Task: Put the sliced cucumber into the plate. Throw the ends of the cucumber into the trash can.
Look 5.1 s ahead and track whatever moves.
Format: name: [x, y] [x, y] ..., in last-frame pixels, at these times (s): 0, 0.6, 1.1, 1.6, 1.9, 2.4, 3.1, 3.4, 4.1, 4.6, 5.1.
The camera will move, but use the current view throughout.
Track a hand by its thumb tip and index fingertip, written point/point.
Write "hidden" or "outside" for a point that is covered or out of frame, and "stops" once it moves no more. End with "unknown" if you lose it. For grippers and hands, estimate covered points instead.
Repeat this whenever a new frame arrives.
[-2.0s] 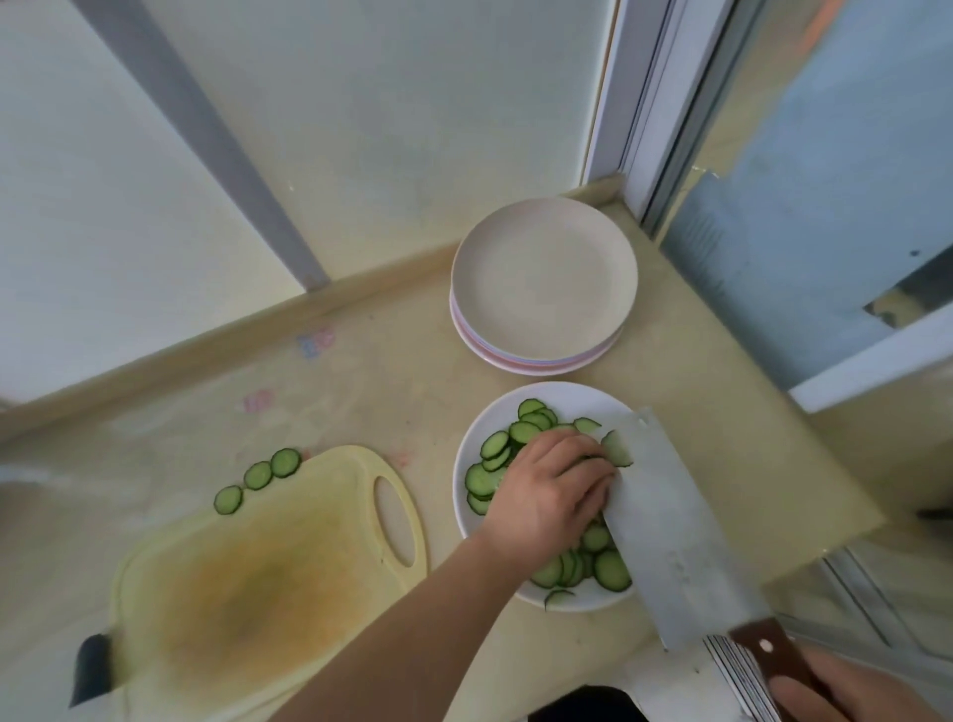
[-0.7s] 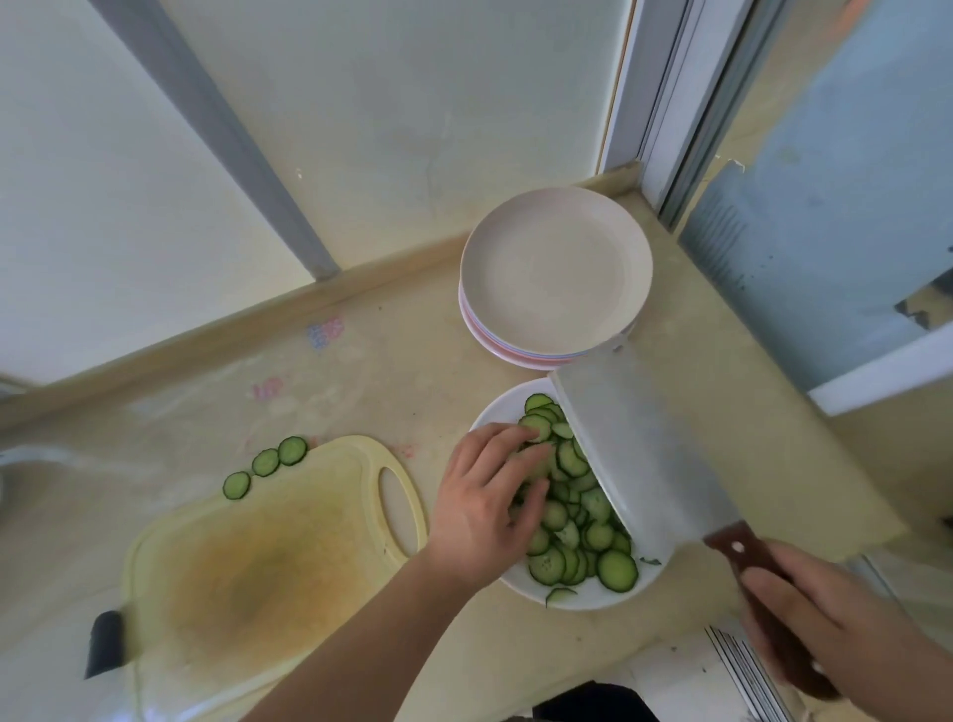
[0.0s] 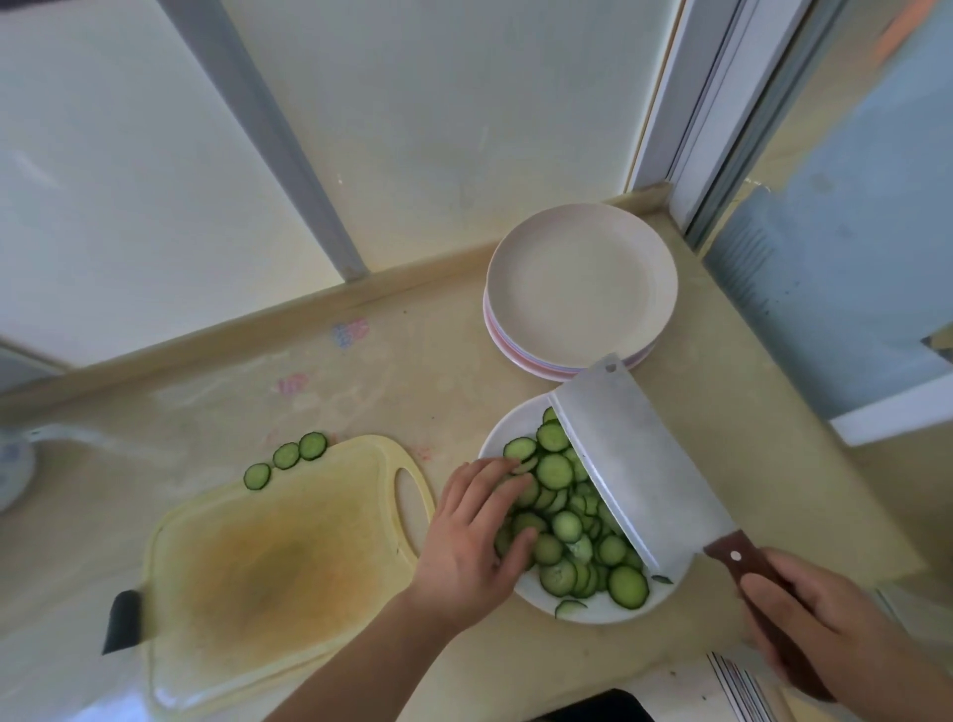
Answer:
cleaver with brown wooden handle: [658, 488] [483, 423] [362, 374] [370, 376] [349, 379] stops
dark green cucumber end: [124, 621] [124, 621] [124, 621] [124, 621] [124, 621] [131, 611] [150, 573] [139, 638] outside outside hidden
three small cucumber end slices: [286, 456] [286, 456] [286, 456] [284, 455] [277, 459] [274, 469] [215, 553] outside outside outside hidden
left hand: [532, 519]/[527, 475] [336, 415]/[325, 394] [270, 490]/[257, 459] [255, 470]/[256, 439] [246, 482]/[270, 455] [148, 609]/[129, 587] [165, 562]/[142, 559] [105, 632]/[97, 620] outside outside outside
right hand: [736, 564]/[717, 576] [567, 488]/[559, 458] [418, 402]/[409, 392] [418, 396]/[423, 362] [263, 466]/[249, 434] [266, 475]/[256, 472] [204, 548]/[170, 544] [146, 585]/[123, 619] outside outside outside

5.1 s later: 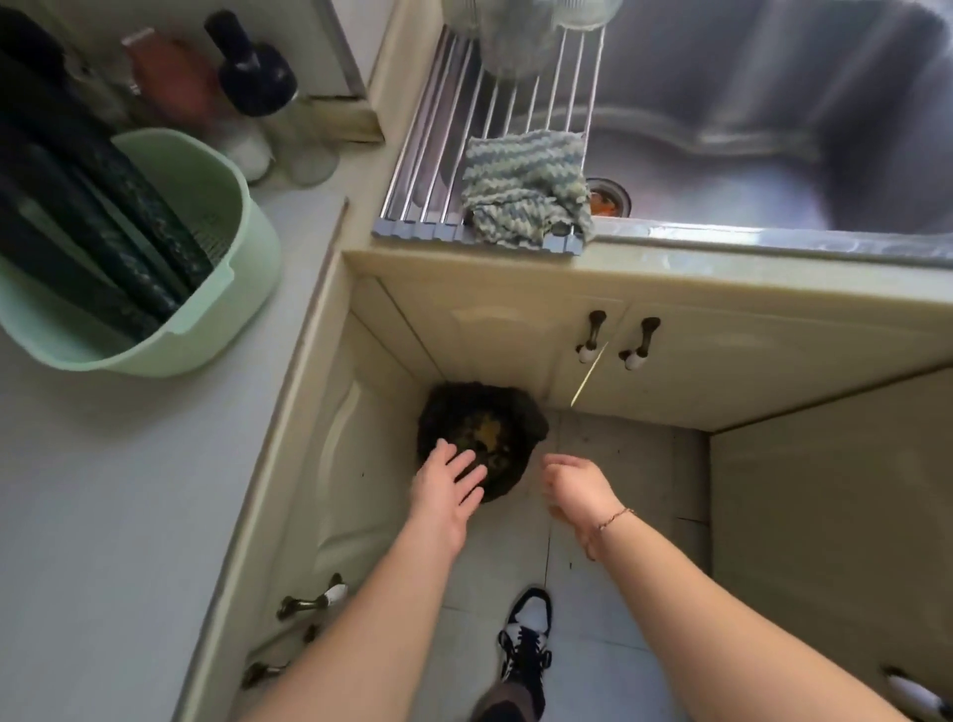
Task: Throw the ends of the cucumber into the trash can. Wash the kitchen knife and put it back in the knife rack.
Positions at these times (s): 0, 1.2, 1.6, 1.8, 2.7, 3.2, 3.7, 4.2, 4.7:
cleaver with brown wooden handle: hidden hidden hidden hidden hidden outside [842, 18] [803, 37] [800, 19]

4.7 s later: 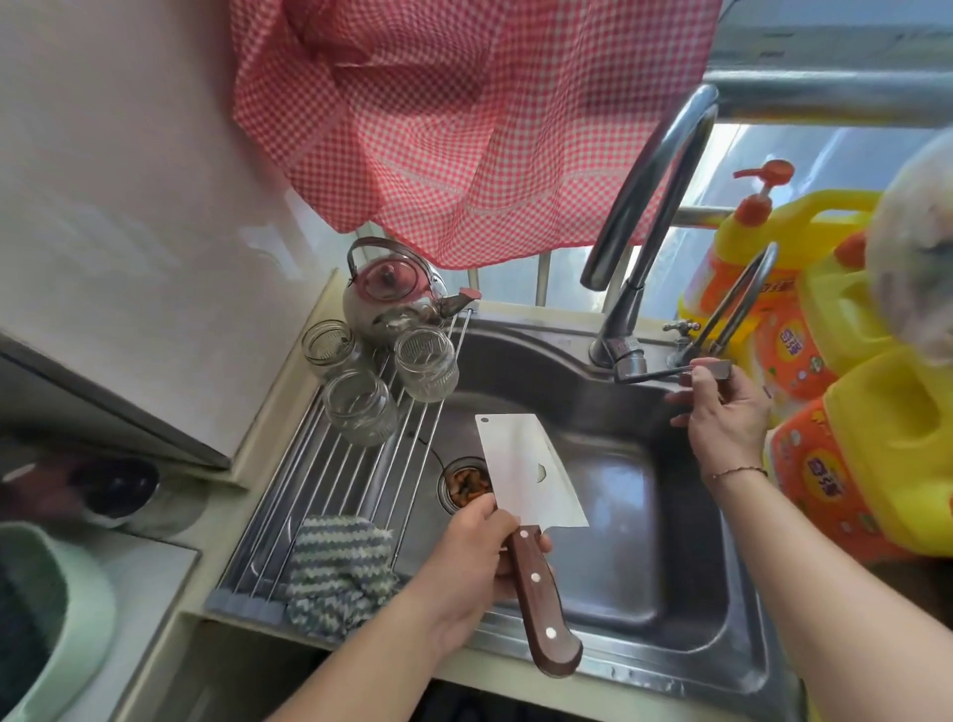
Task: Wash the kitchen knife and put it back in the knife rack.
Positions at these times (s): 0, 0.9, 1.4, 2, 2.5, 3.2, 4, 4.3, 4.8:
cleaver with brown wooden handle: [532, 493] [529, 484] [551, 472] [564, 487] [519, 487] [528, 474] [558, 546] [560, 573] outside
left hand: [517, 522]/[543, 513] [516, 530]/[519, 512] [591, 524]/[620, 515] [574, 536]/[602, 552] [535, 512]/[546, 513] [548, 513]/[560, 520] [527, 576]/[544, 563] [520, 582]/[538, 566] [678, 714]/[676, 707]
right hand: [703, 368]/[693, 367] [565, 599]/[554, 585] [618, 573]/[614, 510] [599, 528]/[589, 567] [671, 400]/[666, 426] [528, 540]/[533, 551] [601, 576]/[580, 595] [595, 602]/[580, 634] outside

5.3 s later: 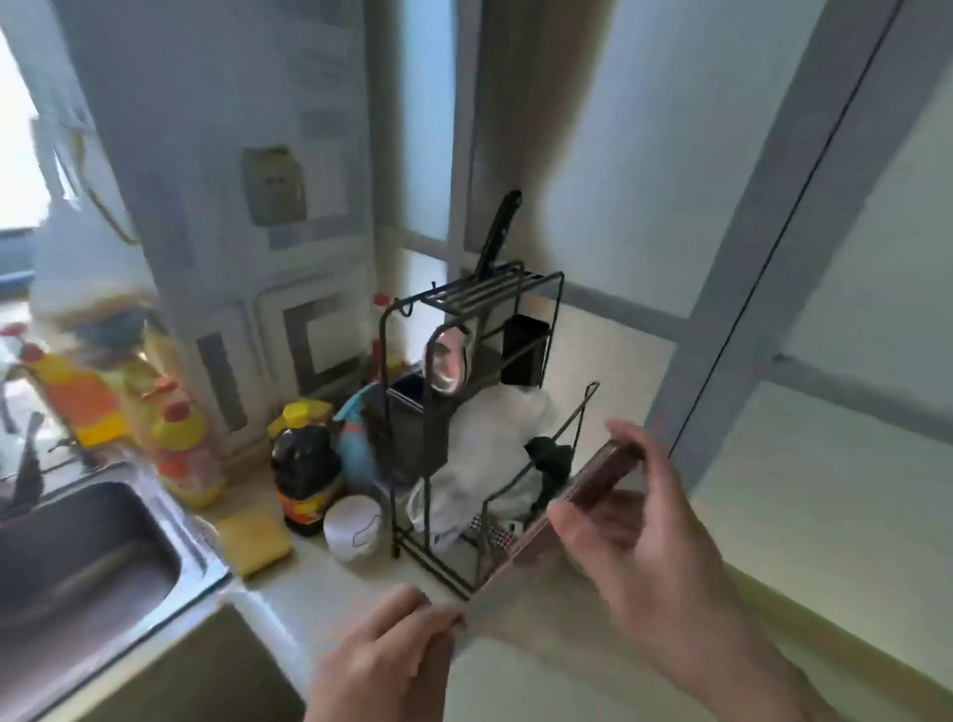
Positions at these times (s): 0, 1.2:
cleaver with brown wooden handle: [499, 578] [523, 168]
left hand: [460, 623]/[461, 613] [497, 205]/[503, 207]
right hand: [548, 515]/[590, 417] [533, 53]/outside

